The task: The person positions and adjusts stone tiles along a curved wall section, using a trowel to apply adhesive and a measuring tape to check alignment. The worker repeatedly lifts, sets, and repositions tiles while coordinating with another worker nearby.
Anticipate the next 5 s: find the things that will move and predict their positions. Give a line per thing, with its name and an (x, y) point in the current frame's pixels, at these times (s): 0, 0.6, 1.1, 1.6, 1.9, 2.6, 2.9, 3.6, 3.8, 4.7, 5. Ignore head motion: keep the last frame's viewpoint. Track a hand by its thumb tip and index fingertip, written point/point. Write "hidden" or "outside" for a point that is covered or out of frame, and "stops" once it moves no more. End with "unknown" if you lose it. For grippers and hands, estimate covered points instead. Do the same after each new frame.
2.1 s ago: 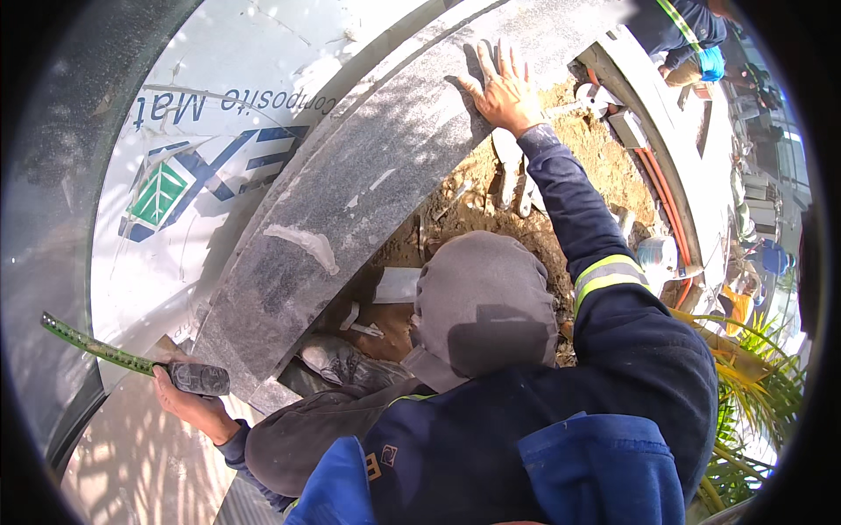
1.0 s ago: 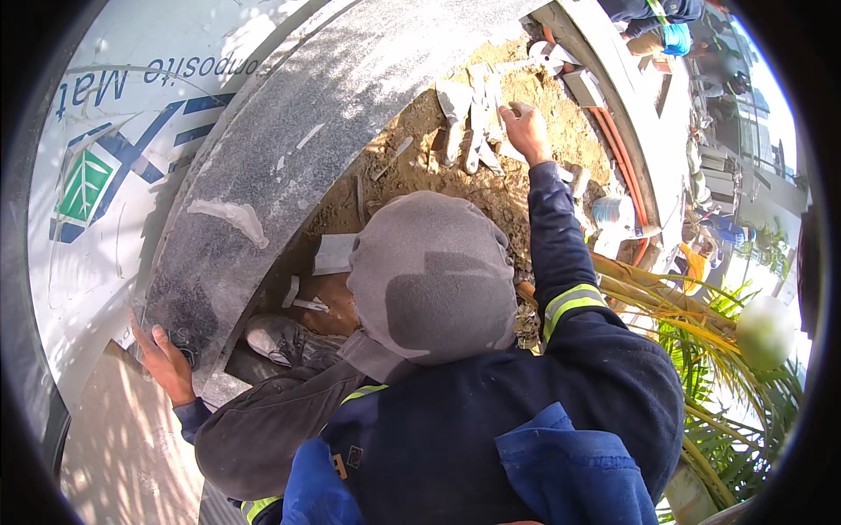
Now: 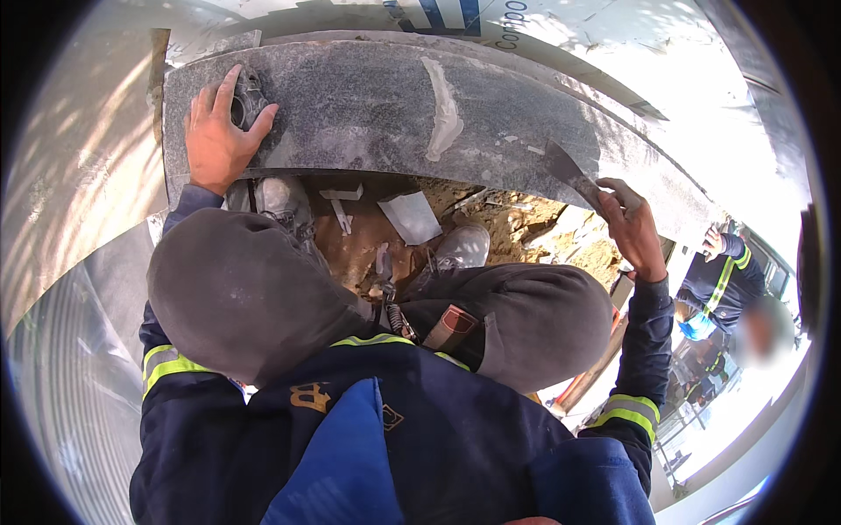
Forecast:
black tape measure with green blade: (247, 102) (186, 127) (181, 124) (178, 123) (186, 111) (76, 144) (93, 141) (185, 51) (248, 58) (309, 78) (309, 78)
narrow putty knife: (578, 181) (432, 79) (392, 84) (463, 143) (484, 134) (274, 51) (199, 121) (447, 122) (449, 155) (641, 215) (608, 206)
left hand: (270, 108)/(240, 65) (210, 121)/(174, 108) (207, 115)/(174, 99) (199, 111)/(168, 94) (201, 110)/(170, 92) (82, 121)/(76, 90) (67, 150)/(71, 112) (178, 33)/(177, 11) (252, 66)/(240, 22) (367, 162)/(424, 118) (472, 161)/(519, 132)
right hand: (603, 194)/(602, 187) (516, 108)/(519, 91) (470, 83)/(468, 67) (533, 142)/(527, 122) (498, 153)/(490, 131) (332, 32)/(328, 17) (275, 115)/(259, 108) (490, 137)/(460, 117) (482, 169)/(471, 151) (611, 221)/(625, 207) (604, 222)/(618, 205)

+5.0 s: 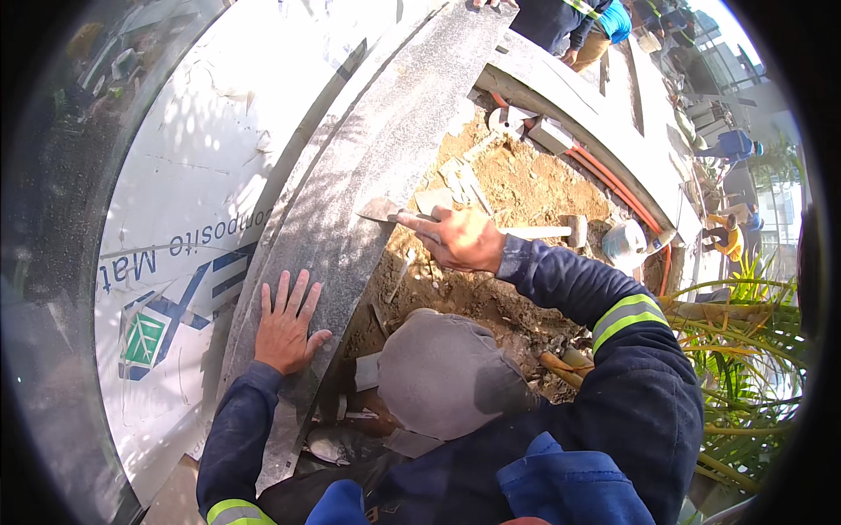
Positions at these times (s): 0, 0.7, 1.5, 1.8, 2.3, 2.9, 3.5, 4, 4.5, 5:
narrow putty knife: (394, 214) (375, 183) (437, 174) (508, 97) (520, 200) (485, 219) stops
left hand: (330, 333)/(315, 285) (336, 315)/(304, 275) (355, 349)/(343, 309) (343, 353)/(326, 310) (442, 283)/(426, 231) (320, 357)/(289, 320) (201, 403)/(194, 391) (224, 474)/(207, 471) outside (253, 425)/(220, 403)
right hand: (429, 200)/(415, 176) (406, 203)/(394, 183) (481, 154)/(482, 121) (496, 146)/(505, 112) (520, 212)/(529, 197) (320, 277)/(292, 242) (447, 89)/(454, 66) (315, 184)/(291, 155) (211, 412)/(195, 423) (196, 270)/(166, 248)

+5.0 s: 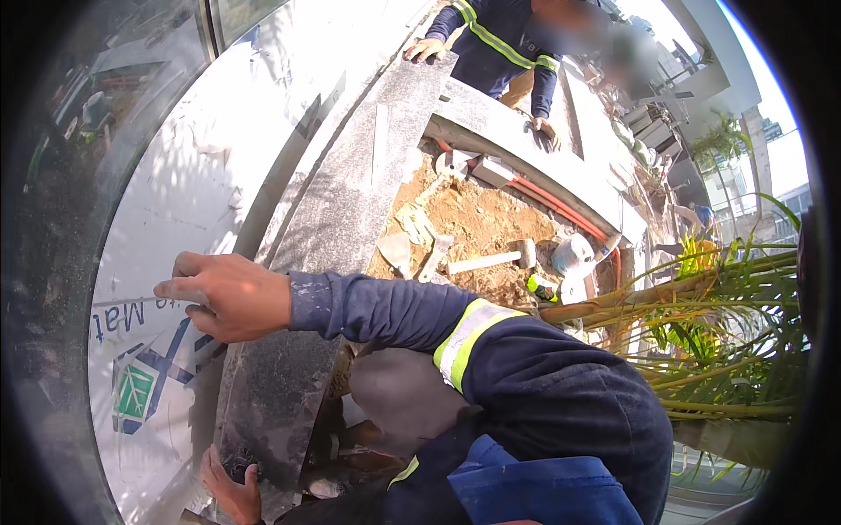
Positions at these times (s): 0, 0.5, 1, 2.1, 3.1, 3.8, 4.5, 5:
black tape measure with green blade: (238, 467) (238, 475) (238, 446) (272, 502) outside outside outside outside
metal try square: (380, 144) (380, 144) (379, 137) (201, 321) outside stops
left hand: (248, 474)/(213, 456) (248, 477)/(213, 467) (211, 437)/(228, 418) (252, 477)/(254, 474) outside outside/(286, 522) outside/(283, 523) outside/(287, 523)
right hand: (195, 321)/(165, 301) (399, 159)/(364, 153) (380, 171)/(366, 164) (172, 340)/(171, 321) outside/(231, 518) stops

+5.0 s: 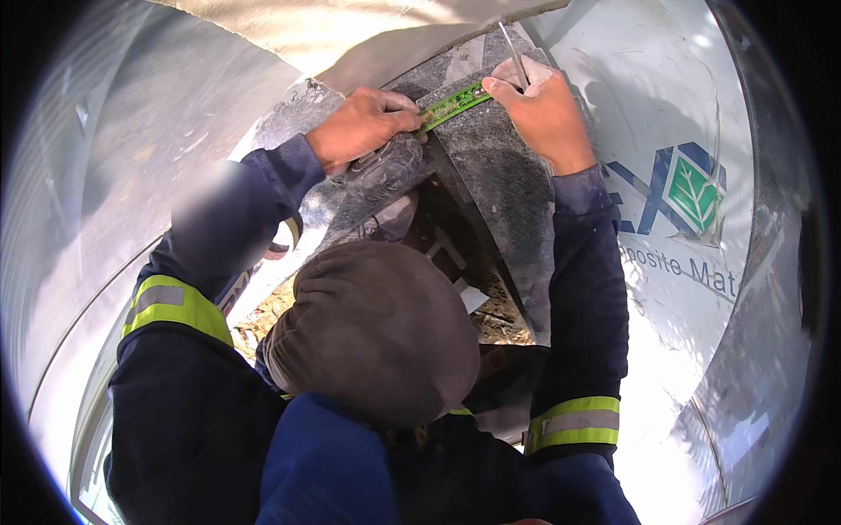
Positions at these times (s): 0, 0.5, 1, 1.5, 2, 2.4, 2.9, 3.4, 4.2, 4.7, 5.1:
black tape measure with green blade: (388, 160) (391, 163) (387, 170) (394, 177) (450, 129) (659, 449) hidden outside outside outside (540, 512)
metal try square: (516, 62) (538, 115) (504, 92) (656, 173) (664, 370) (608, 458) outside outside outside (517, 436) (526, 399)
left hand: (415, 123)/(416, 135) (411, 121)/(411, 135) (408, 124)/(406, 130) (409, 129)/(408, 139) (522, 49)/(526, 67) (701, 416)/(687, 414) unknown
right hand: (490, 78)/(499, 78) (546, 136)/(550, 126) (523, 121)/(524, 106) (547, 166)/(544, 164) (662, 359)/(671, 356) (599, 468)/(596, 464) outside outside outside (512, 444)/(512, 436) (517, 403)/(530, 399)

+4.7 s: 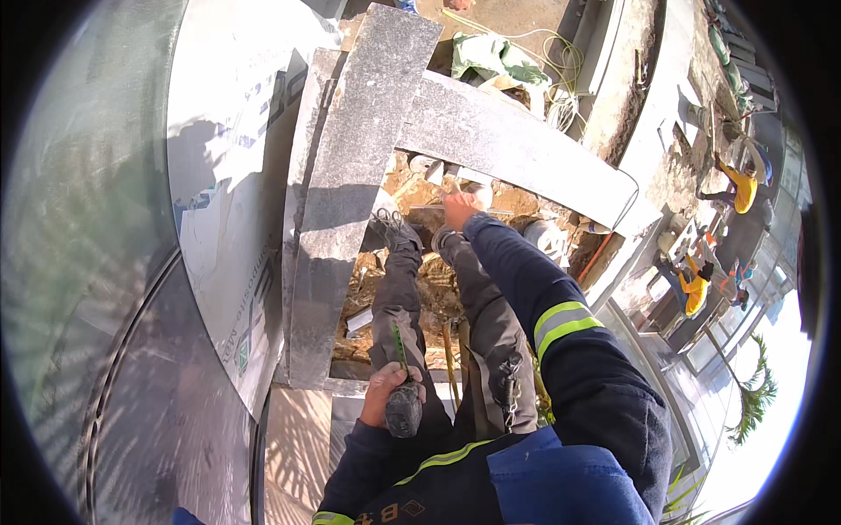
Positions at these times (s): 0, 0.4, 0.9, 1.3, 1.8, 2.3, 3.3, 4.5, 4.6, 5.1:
black tape measure with green blade: (403, 409) (428, 333) (402, 354) (434, 348) (443, 312) (577, 268) (427, 303) (480, 50) (480, 43) (482, 40)
metal try square: (440, 206) (412, 174) (487, 179) (594, 243) (600, 332) (608, 349) (621, 353) (533, 15) (525, 18) (516, 11)
round cutting disc: (470, 194) (470, 194) (479, 177) (610, 212) (619, 308) (652, 375) hidden hidden hidden hidden
left hand: (402, 370)/(410, 376) (422, 327)/(430, 332) (406, 317)/(414, 322) (443, 304)/(446, 311) (489, 252)/(479, 258) (600, 225)/(589, 231) (394, 276)/(404, 270) (442, 43)/(447, 40) (446, 37)/(452, 34) (448, 35)/(452, 30)
right hand: (452, 210)/(449, 200) (422, 181)/(414, 156) (487, 190)/(489, 182) (613, 223)/(605, 224) (614, 319)/(609, 323) (617, 345)/(610, 339) (625, 325)/(613, 327) (523, 21)/(524, 28) (518, 23)/(522, 32) (509, 15)/(507, 17)

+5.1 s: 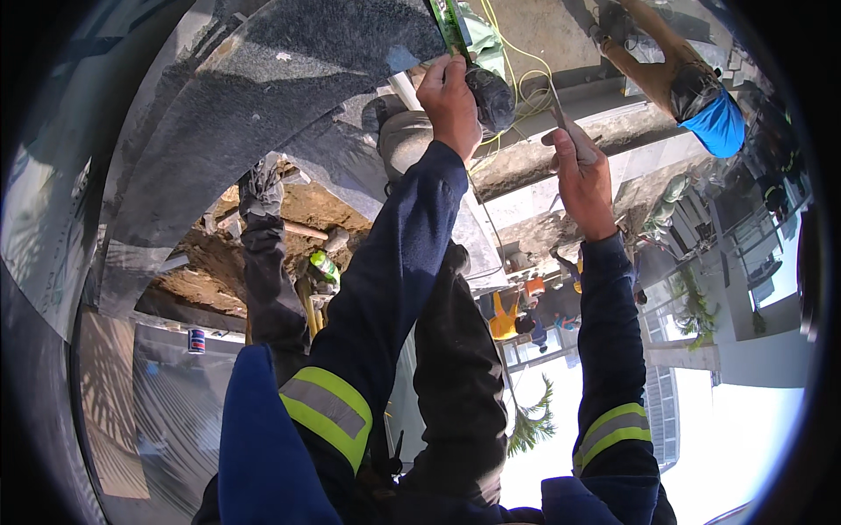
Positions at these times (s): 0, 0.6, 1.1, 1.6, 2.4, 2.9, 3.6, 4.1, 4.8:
black tape measure with green blade: (489, 101) (504, 100) (506, 97) (511, 98) (250, 349) (289, 409) (245, 392) (209, 486) (254, 388)
metal try square: (570, 129) outside outside outside (679, 163) (708, 327) (213, 457) (176, 501) (239, 350)
left hand: (457, 58)/(469, 54) (462, 58)/(474, 55) (470, 58)/(481, 54) (472, 59)/(481, 57) (195, 305)/(245, 284) (230, 403)/(253, 372) (233, 378)/(245, 372) (224, 357)/(229, 338) (246, 203)/(242, 193)
right hand: (557, 130)/(549, 115) outside/(525, 5) outside outside (528, 332)/(531, 325) (706, 309)/(687, 298) (236, 461)/(214, 439) (209, 496)/(197, 470) (232, 385)/(272, 358)

